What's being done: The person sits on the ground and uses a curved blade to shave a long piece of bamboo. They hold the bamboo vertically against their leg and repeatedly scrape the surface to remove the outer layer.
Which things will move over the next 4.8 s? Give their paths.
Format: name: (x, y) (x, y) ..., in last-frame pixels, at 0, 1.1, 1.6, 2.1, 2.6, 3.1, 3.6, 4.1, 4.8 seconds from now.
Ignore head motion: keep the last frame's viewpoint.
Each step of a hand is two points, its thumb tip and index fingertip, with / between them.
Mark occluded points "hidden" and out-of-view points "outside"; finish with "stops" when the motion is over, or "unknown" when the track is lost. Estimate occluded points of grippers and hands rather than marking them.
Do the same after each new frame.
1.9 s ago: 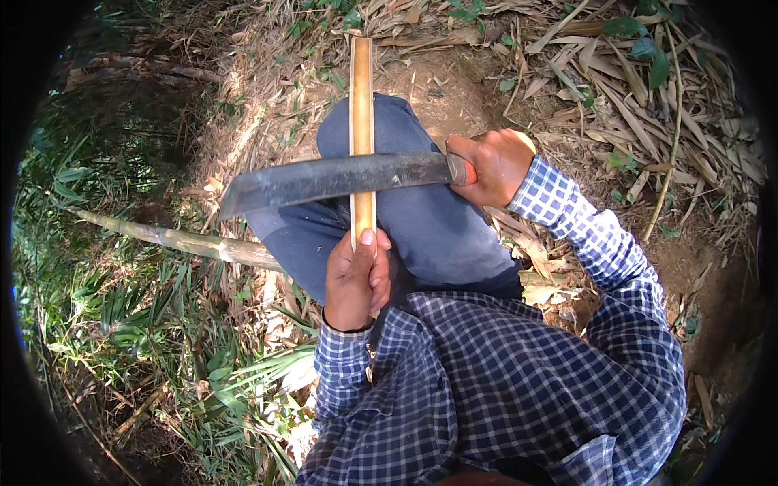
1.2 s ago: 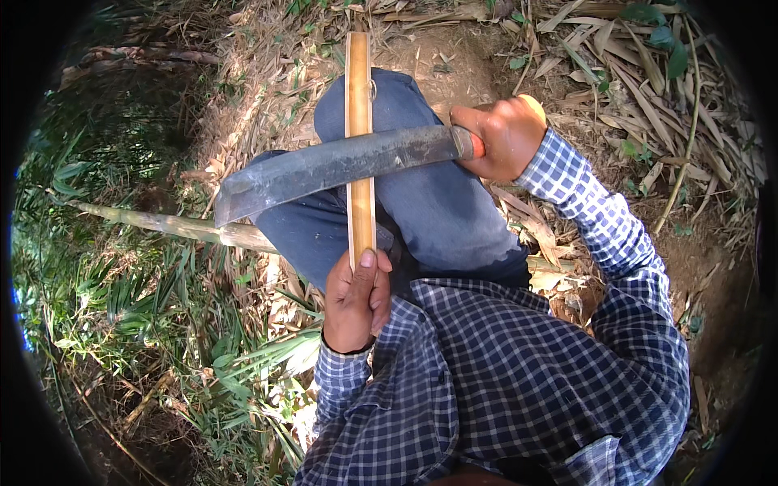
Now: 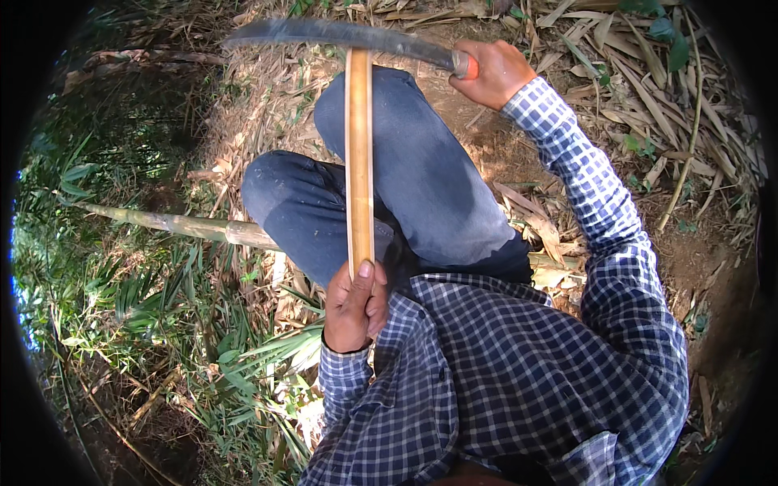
curved machete with orange handle: (371, 38) (373, 129) (369, 123) (364, 119) (386, 19) (383, 183) (374, 156) (363, 139) (369, 140)
split bamboo strip: (360, 168) (375, 141) (368, 147) (365, 150) (365, 152) (375, 131) (380, 139) (373, 147) (370, 156)
left hand: (361, 263)/(382, 280) (376, 196)/(402, 209) (369, 210)/(396, 223) (366, 228)/(391, 243) (362, 237)/(387, 254) (381, 205)/(406, 219) (383, 213)/(408, 232) (377, 226)/(402, 243) (373, 242)/(398, 256)
right hand: (453, 82)/(460, 69) (465, 156)/(473, 134) (457, 142)/(468, 124) (452, 125)/(456, 108) (450, 72)/(456, 60) (469, 167)/(477, 152) (464, 158)/(476, 139) (461, 145)/(471, 128) (453, 131)/(461, 117)

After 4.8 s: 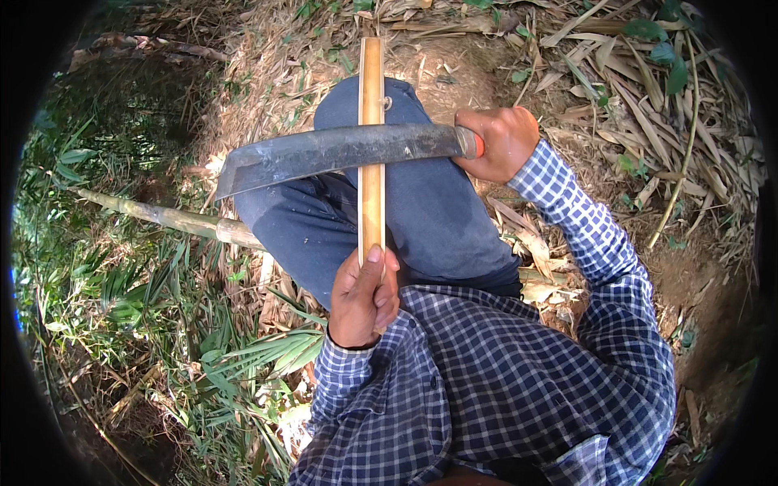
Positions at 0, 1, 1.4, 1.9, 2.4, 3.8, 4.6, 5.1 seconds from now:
curved machete with orange handle: (371, 145) (368, 46) (368, 156) (378, 167) (406, 56) (376, 111) (401, 22) (368, 156)
split bamboo strip: (372, 160) (367, 164) (376, 137) (386, 146) (370, 150) (368, 147) (364, 147) (376, 146)
left hand: (369, 246)/(393, 262) (367, 247)/(391, 263) (377, 215)/(404, 221) (385, 212)/(414, 210) (361, 207)/(399, 202) (360, 225)/(380, 207) (356, 235)/(377, 210) (353, 211)/(387, 190)
right hand: (454, 142)/(464, 128) (451, 91)/(456, 77) (467, 166)/(472, 146) (473, 159)/(484, 146) (477, 130)/(486, 116) (463, 128)/(470, 111) (460, 83)/(470, 77) (460, 163)/(470, 147)

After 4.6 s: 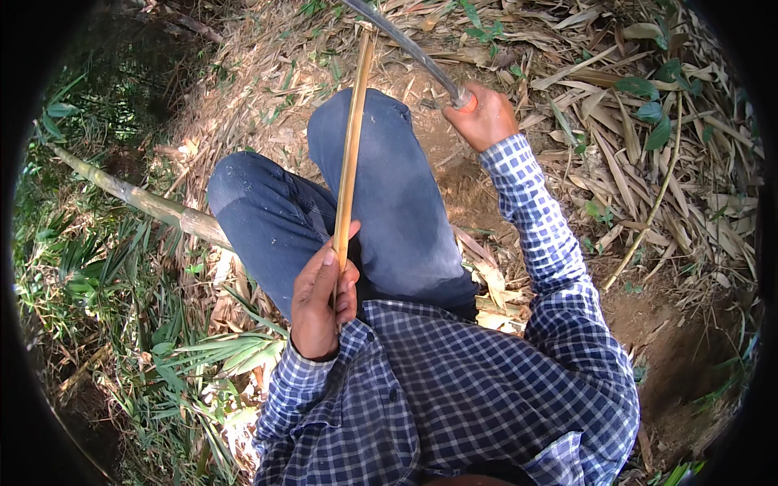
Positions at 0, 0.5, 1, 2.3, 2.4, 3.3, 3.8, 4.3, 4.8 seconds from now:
curved machete with orange handle: (407, 45) (349, 170) (351, 166) (355, 112) (353, 121) (346, 87) (428, 60) (384, 79) (414, 114)
split bamboo strip: (349, 163) (360, 163) (357, 178) (355, 191) (354, 191) (339, 195) (356, 203) (296, 167) (369, 124)
left hand: (328, 247)/(350, 225) (328, 224)/(362, 208) (327, 238)/(362, 220) (325, 263)/(362, 242) (324, 262)/(361, 242) (311, 260)/(347, 238) (305, 266)/(348, 257) (109, 221)/(165, 177) (411, 211)/(399, 215)
right hand: (449, 114)/(459, 109) (436, 192)/(448, 177) (438, 184)/(447, 168) (434, 146)/(443, 133) (434, 146)/(442, 133) (421, 131)/(429, 114) (437, 117)/(439, 88) (429, 160)/(445, 150) (428, 237)/(437, 238)

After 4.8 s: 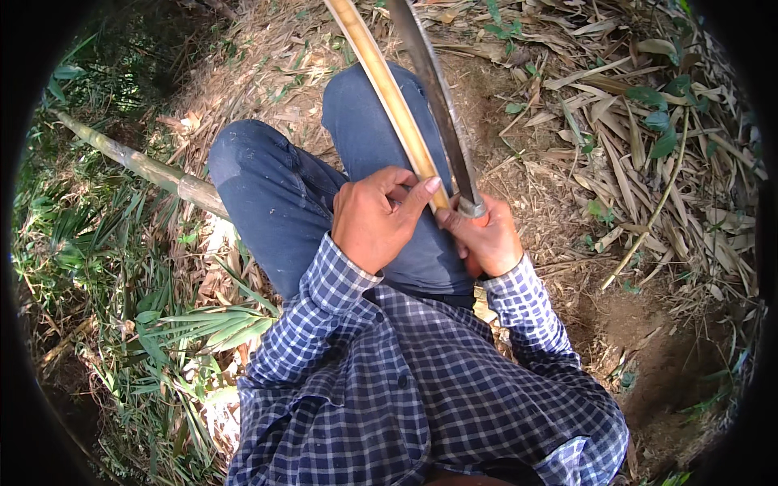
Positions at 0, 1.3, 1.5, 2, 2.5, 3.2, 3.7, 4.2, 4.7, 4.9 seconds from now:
curved machete with orange handle: (435, 91) (372, 159) (364, 145) (377, 129) (375, 143) (389, 95) (379, 110) (427, 42) (382, 114) (372, 148)
split bamboo strip: (389, 95) (390, 127) (380, 118) (378, 126) (377, 130) (370, 136) (361, 142) (365, 137) (370, 116) (368, 118)
left hand: (425, 184)/(410, 189) (363, 198)/(383, 221) (360, 197)/(376, 216) (356, 209)/(372, 227) (351, 218)/(370, 239) (337, 239)/(356, 257) (332, 243)/(352, 263) (335, 227)/(351, 244) (348, 194)/(361, 196) (345, 196)/(359, 196)
right hand: (438, 214)/(447, 216) (454, 183)/(471, 174) (445, 180)/(463, 168) (456, 170)/(470, 159) (461, 166)/(472, 155) (462, 139)/(471, 128) (459, 137)/(468, 127) (475, 116)/(484, 109) (457, 172)/(472, 163) (455, 172)/(470, 163)

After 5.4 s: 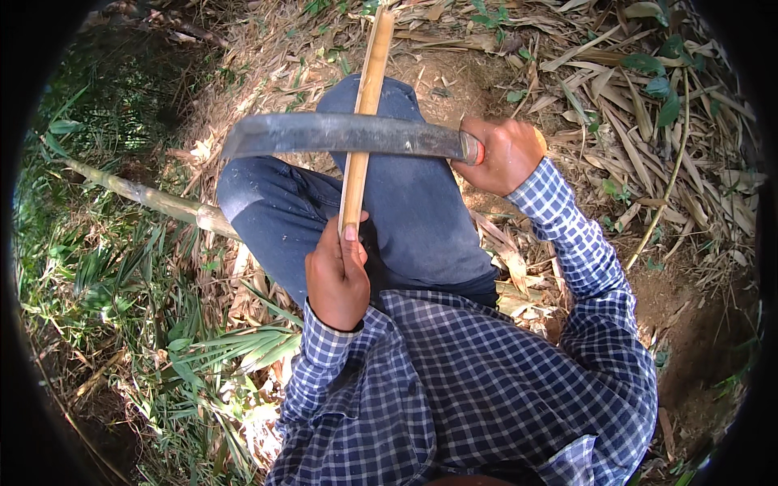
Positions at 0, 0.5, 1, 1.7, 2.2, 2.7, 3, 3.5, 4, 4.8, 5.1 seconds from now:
curved machete with orange handle: (374, 134) (382, 76) (388, 48) (379, 68) (362, 177) (374, 104) (363, 124) (365, 126) (366, 141) (363, 114) (358, 116)
left hand: (348, 224)/(363, 219) (345, 236)/(360, 226) (344, 240)/(356, 228) (344, 244)/(356, 233) (349, 219)/(375, 218) (352, 225)/(378, 222) (352, 228)/(374, 224) (351, 236)/(377, 233) (356, 240)/(380, 235) (361, 247)/(382, 243) (361, 248)/(382, 245)
right hand: (461, 147)/(471, 136) (458, 119)/(473, 114) (457, 101)/(471, 97) (456, 95)/(464, 89) (446, 174)/(458, 157) (457, 145)/(465, 135) (449, 149)/(460, 137) (448, 143)/(458, 132) (451, 145)/(460, 133) (444, 127)/(454, 116) (440, 128)/(450, 117)

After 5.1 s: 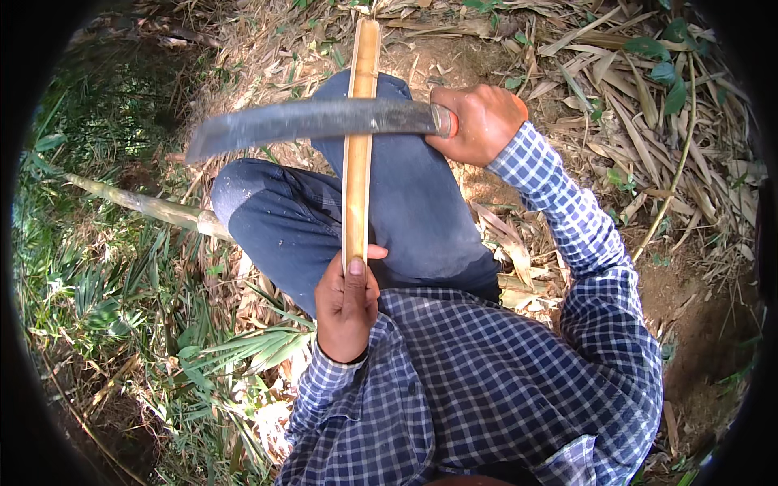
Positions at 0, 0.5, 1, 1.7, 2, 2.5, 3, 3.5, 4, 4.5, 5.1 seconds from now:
curved machete with orange handle: (346, 117) (347, 84) (348, 60) (344, 101) (345, 99) (417, 12) (363, 143) (362, 116) (350, 96) (350, 88) (346, 79)
split bamboo strip: (357, 156) (356, 158) (354, 155) (355, 160) (355, 162) (361, 160) (367, 105) (371, 125) (360, 138) (355, 149) (346, 157)
left hand: (355, 256)/(377, 249) (352, 263)/(379, 260) (350, 266)/(378, 268) (351, 267)/(376, 271) (351, 267)/(375, 273) (354, 264)/(378, 270) (366, 176)/(390, 187) (367, 206)/(391, 218) (357, 229)/(380, 240) (353, 251)/(376, 261) (343, 259)/(370, 273)
right hand: (433, 123)/(443, 111) (433, 106)/(445, 100) (432, 99)/(443, 92) (430, 100)/(441, 89) (432, 94)/(438, 84) (450, 66)/(463, 64) (451, 151)/(462, 141) (447, 135)/(457, 124) (437, 131)/(448, 122) (437, 116)/(447, 106) (429, 115)/(434, 102)

